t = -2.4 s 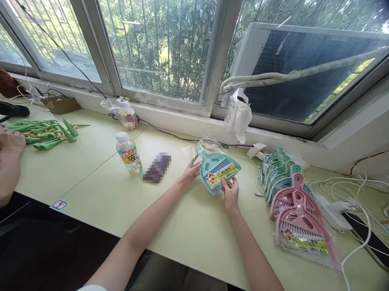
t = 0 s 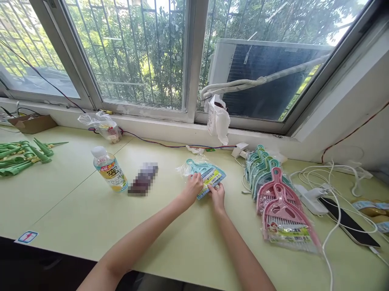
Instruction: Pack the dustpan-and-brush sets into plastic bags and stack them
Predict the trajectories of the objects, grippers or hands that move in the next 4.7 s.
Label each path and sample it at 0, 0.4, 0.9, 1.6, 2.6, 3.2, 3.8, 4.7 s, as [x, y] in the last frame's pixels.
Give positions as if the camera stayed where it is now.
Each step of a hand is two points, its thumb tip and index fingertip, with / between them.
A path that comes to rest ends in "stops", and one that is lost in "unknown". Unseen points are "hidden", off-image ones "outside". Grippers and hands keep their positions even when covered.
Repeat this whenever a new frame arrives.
teal dustpan-and-brush set in clear bag: [205, 174] [203, 176] [203, 177] [204, 178] [207, 177] [187, 178] [190, 179] [198, 176]
left hand: [203, 184]/[206, 184] [205, 186]/[210, 177] [209, 179]/[212, 173] [204, 179]/[210, 171] [208, 182]/[207, 178] [189, 181]/[191, 179] [193, 181]/[197, 182] [190, 177]/[188, 172]

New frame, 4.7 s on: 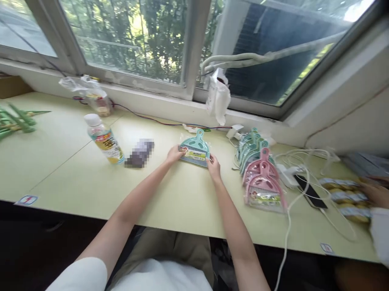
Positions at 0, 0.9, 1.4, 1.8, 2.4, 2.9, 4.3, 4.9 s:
teal dustpan-and-brush set in clear bag: [195, 150] [176, 140] [170, 141] stops
pink dustpan: [265, 189] [267, 197] [221, 168] [189, 149] [191, 148] [193, 146] [200, 151] [196, 161]
pink brush with white bristles: [265, 185] [267, 194] [220, 165] [189, 147] [191, 147] [193, 146] [199, 151] [197, 160]
colorful paper label: [266, 199] [267, 207] [219, 184] [189, 163] [217, 160] [224, 160] stops
clear plastic bag: [266, 194] [268, 202] [220, 176] [189, 154] [191, 149] [193, 145] [175, 135] [175, 135]
left hand: [186, 153]/[184, 148] [185, 149]/[190, 147] [196, 154]/[205, 159] [184, 150]/[185, 145] unknown
right hand: [206, 157]/[209, 153] [275, 194]/[280, 193] [233, 160]/[239, 157] [201, 157]/[200, 160] [219, 158]/[223, 160] [201, 156]/[202, 159] [208, 158]/[209, 158] [196, 158]/[198, 156]

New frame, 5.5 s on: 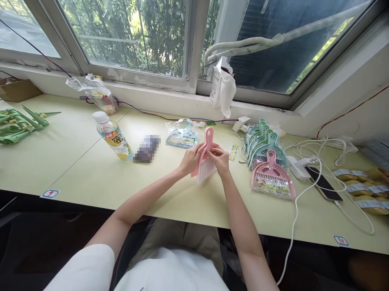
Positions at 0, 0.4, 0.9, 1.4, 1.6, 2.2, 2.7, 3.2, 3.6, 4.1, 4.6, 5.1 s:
pink dustpan: [200, 159] [198, 138] [187, 163] [183, 166] [191, 171] [206, 173] [206, 173] [207, 173] [207, 173] [200, 156] [190, 143] [190, 145]
pink brush with white bristles: [207, 158] [214, 162] [221, 167] [223, 165] [223, 166] [207, 172] [207, 172] [209, 172] [208, 171] [200, 155] [190, 143] [190, 144]
colorful paper label: [233, 152] [233, 152] [233, 152] [233, 152] [233, 152] [233, 152] [233, 152] [233, 152] [233, 152] [233, 152] [221, 147] [209, 160]
left hand: [203, 147]/[207, 143] [185, 131]/[188, 130] [177, 149]/[178, 151] [177, 153]/[171, 160] [181, 159]/[176, 166] [187, 159]/[195, 156] [188, 161]/[196, 160] [187, 162]/[195, 161] [188, 162]/[195, 162] [194, 151]/[191, 142] [188, 147]/[184, 141] [188, 147]/[185, 141]

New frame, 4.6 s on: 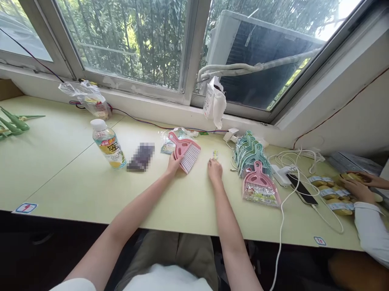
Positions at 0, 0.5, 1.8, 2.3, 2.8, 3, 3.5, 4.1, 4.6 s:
pink dustpan: [186, 152] [186, 154] [191, 152] [188, 152] [201, 152] [204, 152] [203, 155] [203, 153] [202, 149]
pink brush with white bristles: [185, 152] [186, 153] [190, 151] [188, 151] [200, 150] [202, 150] [201, 154] [202, 151] [200, 147]
colorful paper label: [215, 157] [204, 170] [196, 161] [194, 159] [206, 157] [210, 157] [209, 158] [210, 156] [208, 154]
clear plastic bag: [171, 137] [171, 137] [171, 137] [171, 137] [179, 138] [179, 139] [178, 144] [177, 137] [179, 132]
left hand: [184, 156]/[180, 150] [184, 156]/[181, 151] [192, 162]/[185, 152] [190, 160]/[184, 150] [178, 146]/[178, 140] [177, 147]/[177, 148] [179, 156]/[180, 150] [174, 151]/[178, 147] [173, 149]/[179, 144]
right hand: [209, 163]/[209, 161] [203, 168]/[205, 163] [194, 159]/[201, 158] [195, 159]/[196, 156] [205, 158]/[207, 156] [208, 158]/[211, 156] [210, 160]/[211, 156] [210, 159]/[212, 155] [208, 157]/[210, 152]

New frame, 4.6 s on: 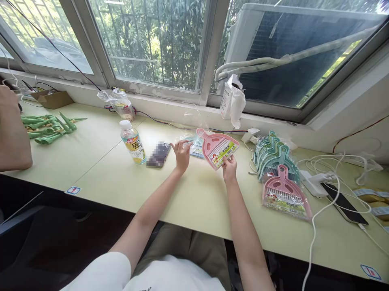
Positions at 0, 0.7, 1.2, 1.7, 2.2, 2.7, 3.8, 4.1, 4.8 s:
pink dustpan: [218, 148] [210, 149] [207, 148] [210, 147] [216, 146] [221, 148] [221, 147] [221, 148] [218, 147]
pink brush with white bristles: [216, 145] [209, 148] [206, 147] [209, 146] [214, 145] [220, 146] stops
colorful paper label: [224, 154] [217, 155] [214, 155] [215, 153] [221, 154] [225, 156] [225, 156] [225, 157] [222, 156]
clear plastic bag: [194, 129] [191, 133] [195, 130] [206, 141] [216, 145] [221, 149] stops
left hand: [189, 147]/[194, 143] [192, 147]/[192, 141] [185, 141]/[185, 135] [201, 151]/[202, 145] [211, 159]/[214, 153] unknown
right hand: [223, 156]/[226, 151] [216, 157]/[218, 153] [214, 157]/[216, 153] [214, 156]/[221, 150] [219, 155]/[238, 154] [223, 157]/[242, 156] [225, 158]/[244, 157] [224, 157]/[242, 157] [221, 157]/[240, 155]

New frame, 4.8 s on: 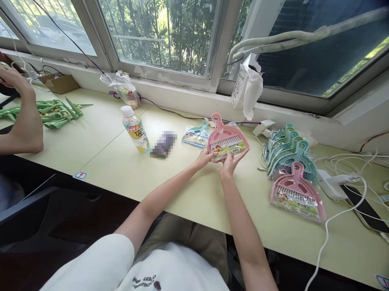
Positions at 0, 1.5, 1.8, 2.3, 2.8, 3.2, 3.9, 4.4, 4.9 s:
pink dustpan: [226, 140] [218, 143] [214, 142] [212, 142] [201, 134] [201, 133] [201, 129] stops
pink brush with white bristles: [225, 137] [218, 142] [214, 139] [213, 140] [201, 131] [201, 130] stops
colorful paper label: [229, 150] [212, 152] [207, 150] [206, 150] [195, 140] [196, 139] [200, 134] stops
clear plastic bag: [227, 142] [217, 146] [213, 144] [211, 144] [200, 135] [201, 134] [201, 131] stops
pink dustpan-and-brush set in clear bag: [297, 195] [297, 195] [297, 195] [297, 195] [297, 195] [297, 195] [297, 195] [292, 189] [237, 157]
left hand: [219, 153]/[218, 145] [207, 148]/[208, 144] [198, 141]/[198, 139] [188, 138]/[189, 136] [186, 132]/[188, 134] [193, 137]/[190, 128] [203, 144]/[210, 139] [203, 144]/[209, 138] [208, 142]/[214, 140]
right hand: [228, 151]/[249, 149] [227, 154]/[231, 148] [223, 154]/[227, 149] [222, 153]/[225, 148] [212, 141]/[216, 137] [213, 140]/[218, 136] [251, 151]/[251, 146] [313, 195]/[321, 193] [255, 153]/[256, 150]

